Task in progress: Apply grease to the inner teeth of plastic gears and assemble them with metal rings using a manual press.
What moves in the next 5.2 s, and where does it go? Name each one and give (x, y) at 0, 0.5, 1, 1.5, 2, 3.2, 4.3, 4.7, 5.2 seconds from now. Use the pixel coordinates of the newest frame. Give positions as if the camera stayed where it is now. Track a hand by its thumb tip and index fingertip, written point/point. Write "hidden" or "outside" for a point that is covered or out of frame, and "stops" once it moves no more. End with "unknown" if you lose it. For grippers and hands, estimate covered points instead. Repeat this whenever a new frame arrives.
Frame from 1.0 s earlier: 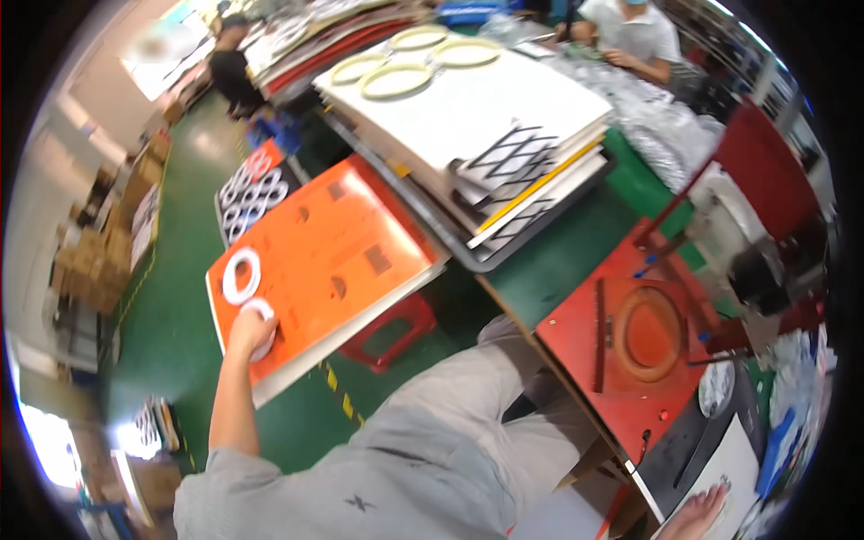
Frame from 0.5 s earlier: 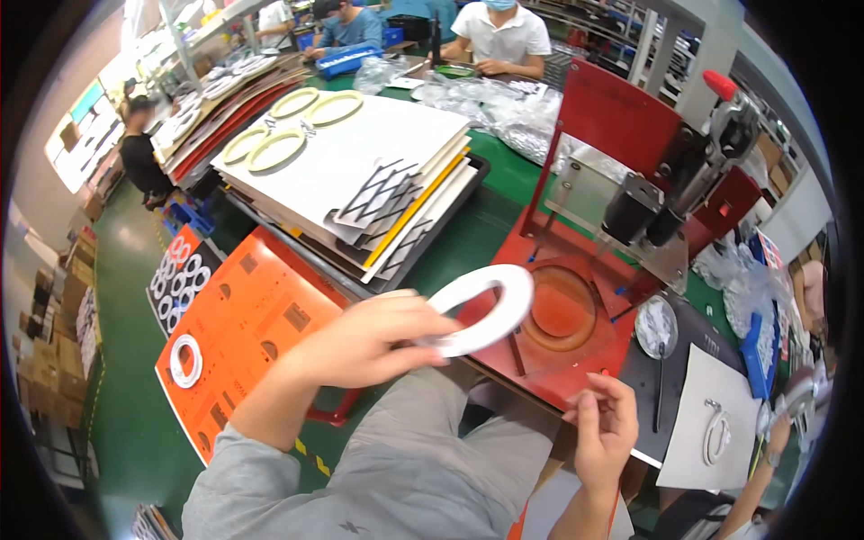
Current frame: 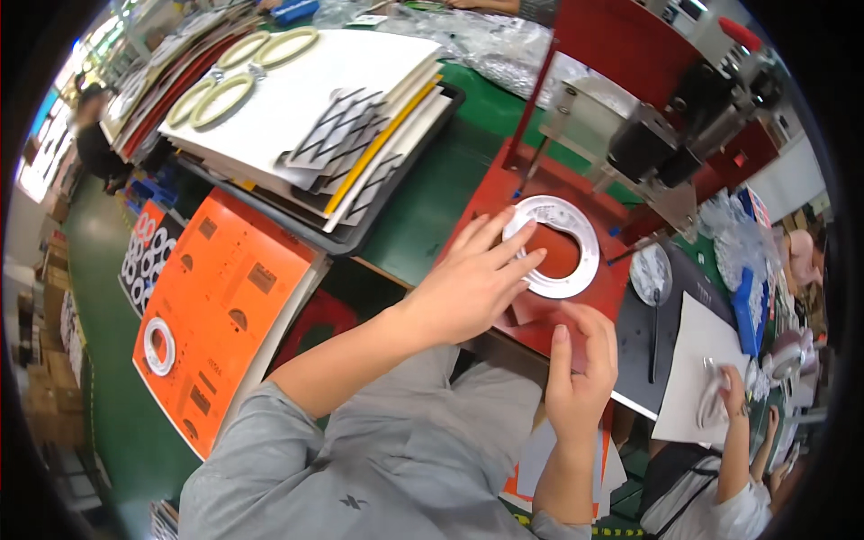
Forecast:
cream plastic ring gear with gray band: (223, 101) (223, 101) (234, 145) (345, 333) (404, 377) (545, 387) (531, 339) (531, 342) (558, 380)
black grease brush: (655, 337) (655, 337) (655, 337) (655, 337) (655, 337) (655, 337) (671, 308) (674, 307) (674, 334)
left hand: (519, 286)/(541, 253) (310, 122)/(307, 89) (262, 159)/(237, 166) (362, 341)/(313, 352) (401, 336)/(407, 364) (481, 385)/(499, 362) (477, 339)/(491, 315) (479, 340)/(490, 316) (502, 345)/(523, 313)
right hand: (560, 330)/(567, 309) (490, 376)/(499, 343) (439, 407)/(436, 395) (380, 435)/(371, 424) (394, 419)/(394, 404) (622, 386)/(584, 422) (671, 328)/(672, 332) (682, 327)/(685, 327) (680, 365)/(674, 354)

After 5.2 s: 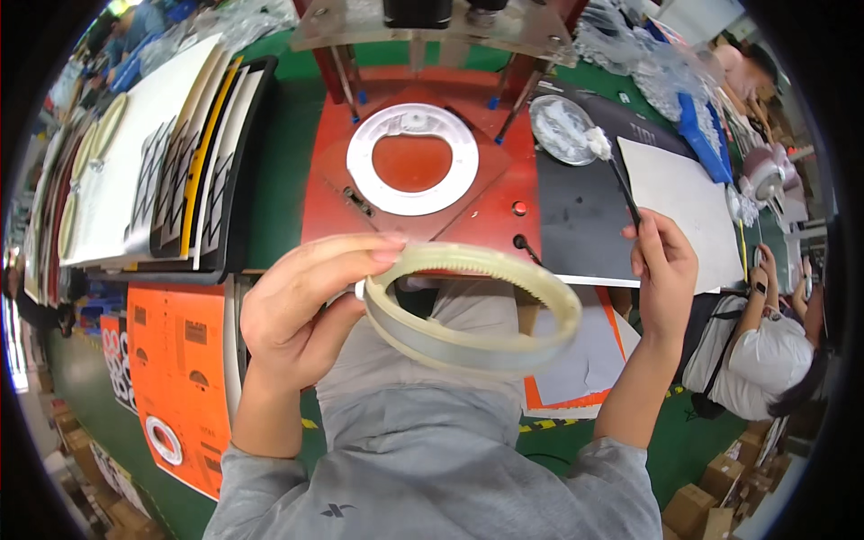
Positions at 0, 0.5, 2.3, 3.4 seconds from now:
cream plastic ring gear with gray band: (470, 308) (469, 310) (437, 388) (387, 302)
black grease brush: (621, 186) (588, 147) (553, 370) (602, 191)
left hand: (380, 298)/(380, 253) (386, 298)/(392, 259) (376, 369)/(365, 346) (322, 312)/(322, 279)
right hand: (644, 220)/(632, 209) (603, 168)/(604, 159) (577, 385)/(570, 339) (615, 212)/(619, 200)

